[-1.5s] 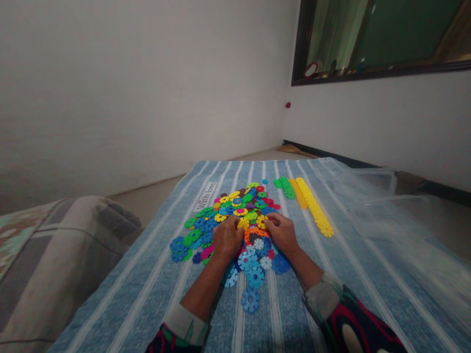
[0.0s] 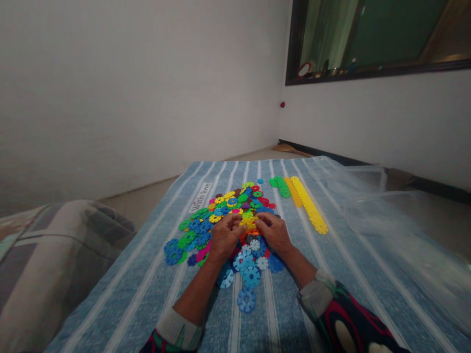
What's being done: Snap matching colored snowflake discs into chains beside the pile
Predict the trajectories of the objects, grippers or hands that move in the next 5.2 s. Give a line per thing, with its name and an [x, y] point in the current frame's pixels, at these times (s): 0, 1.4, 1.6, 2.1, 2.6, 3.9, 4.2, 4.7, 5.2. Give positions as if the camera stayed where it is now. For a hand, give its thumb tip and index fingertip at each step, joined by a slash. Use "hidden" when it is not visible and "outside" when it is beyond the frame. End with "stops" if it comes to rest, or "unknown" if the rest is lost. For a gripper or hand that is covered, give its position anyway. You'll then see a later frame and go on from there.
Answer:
yellow snowflake disc: [245, 224] [252, 225] [256, 227] [324, 226] [322, 227] [322, 231] [321, 229] hidden hidden
yellow snowflake disc: [251, 221] [254, 223] [258, 225] [324, 223] [321, 225] [321, 227] [320, 225] hidden hidden
left hand: [246, 227]/[243, 221] [250, 226]/[247, 224] [253, 228]/[252, 225] [254, 225]/[252, 227] [250, 225]/[250, 229] [248, 225]/[247, 228] [248, 225]/[247, 229] [249, 226]/[247, 230] [225, 217]/[228, 218]
right hand: [257, 221]/[254, 220] [253, 224]/[253, 218] [258, 225]/[258, 221] [327, 224]/[322, 222] [328, 226]/[322, 218] [328, 230]/[323, 219] [317, 230]/[326, 216] [317, 231]/[322, 218] [315, 223]/[319, 219]

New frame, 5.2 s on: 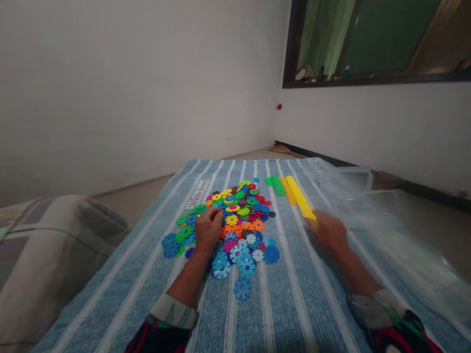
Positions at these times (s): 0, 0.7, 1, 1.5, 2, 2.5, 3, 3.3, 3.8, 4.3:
golden yellow snowflake disc: [232, 220] [233, 222] [230, 223] [230, 225] [226, 221] [228, 217] [233, 219] [235, 219] [253, 228] [273, 207]
left hand: [223, 213]/[225, 213] [229, 225]/[230, 223] [223, 225]/[226, 223] [230, 226]/[227, 223] [223, 219]/[225, 220] [225, 218]/[227, 217] [230, 220]/[230, 217] [231, 220]/[230, 216] [248, 229]/[253, 227] [243, 225]/[247, 223]
right hand: [307, 219]/[311, 216] [253, 233]/[253, 231] [255, 237]/[253, 235] [256, 236]/[253, 235] [257, 235]/[253, 236] [257, 235]/[253, 235] [256, 234]/[254, 236] [256, 232]/[254, 233] [257, 225]/[251, 227] [277, 207]/[273, 209]

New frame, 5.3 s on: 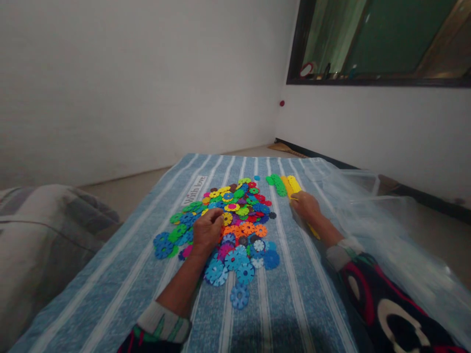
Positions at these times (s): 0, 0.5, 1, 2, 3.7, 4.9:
yellow snowflake disc: [227, 219] [227, 225] [227, 226] [230, 226] hidden [323, 239]
left hand: [222, 217]/[224, 214] [223, 221]/[228, 222] [222, 223]/[228, 221] [230, 228]/[231, 223] [239, 219]/[240, 219] [183, 232]/[184, 228]
right hand: [293, 201]/[290, 200] [261, 224]/[257, 226] [260, 229]/[257, 233] [260, 229]/[256, 233] unknown

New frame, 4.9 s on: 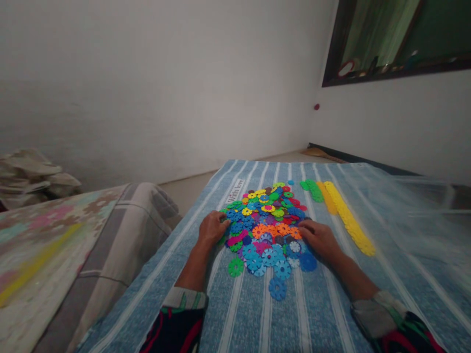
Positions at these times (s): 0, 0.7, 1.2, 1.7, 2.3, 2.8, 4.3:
yellow snowflake disc: [247, 211] [247, 211] [248, 211] [250, 211] [248, 211] [250, 210] [367, 243]
left hand: [228, 221]/[228, 219] [246, 216]/[246, 212] [247, 216]/[246, 214] [250, 215]/[247, 220] [248, 213]/[246, 220] [245, 209]/[246, 215] [262, 215]/[261, 220]
right hand: [301, 228]/[296, 230] [298, 228]/[293, 228] [299, 228]/[293, 229] [299, 228]/[294, 228] [299, 228]/[294, 228] [299, 228]/[294, 228] [377, 241]/[371, 243]

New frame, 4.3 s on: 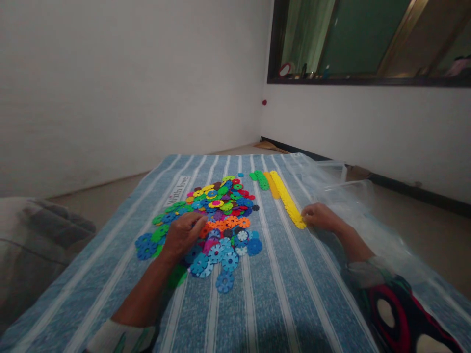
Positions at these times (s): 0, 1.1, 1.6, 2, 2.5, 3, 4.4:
green snowflake disc: hidden [158, 238] [159, 237] [159, 237] [159, 237] [163, 235] [153, 247]
left hand: [205, 218]/[206, 224] [161, 247]/[164, 237] [157, 248]/[162, 242] unknown
right hand: [307, 219]/[303, 222] [257, 224]/[257, 227] [257, 224]/[257, 227] [257, 225]/[257, 227] [257, 224]/[257, 227] [257, 224]/[257, 227] [247, 228]/[246, 232]

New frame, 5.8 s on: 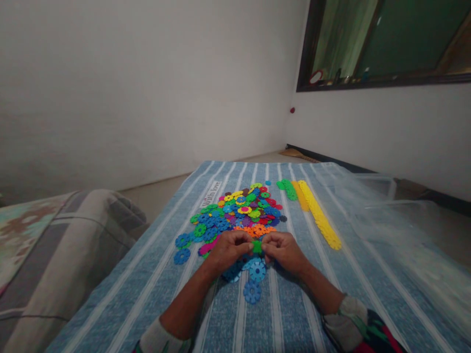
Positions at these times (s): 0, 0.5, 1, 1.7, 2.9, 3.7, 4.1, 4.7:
green snowflake disc: [256, 246] [257, 245] [258, 241] [279, 183] stops
green snowflake disc: [258, 247] [259, 244] [260, 239] [279, 185] stops
left hand: [254, 246]/[253, 248] [255, 244]/[251, 245] [253, 242]/[251, 245] [235, 230]/[235, 236] [235, 232]/[235, 238] [231, 230]/[230, 238] [232, 229]/[230, 237] [217, 225]/[216, 232]
right hand: [260, 247]/[263, 251] [260, 245]/[262, 250] [264, 238]/[264, 242] [283, 185]/[282, 185] [272, 192]/[270, 193] [281, 230]/[278, 235] [281, 230]/[277, 233] [282, 232]/[279, 237]

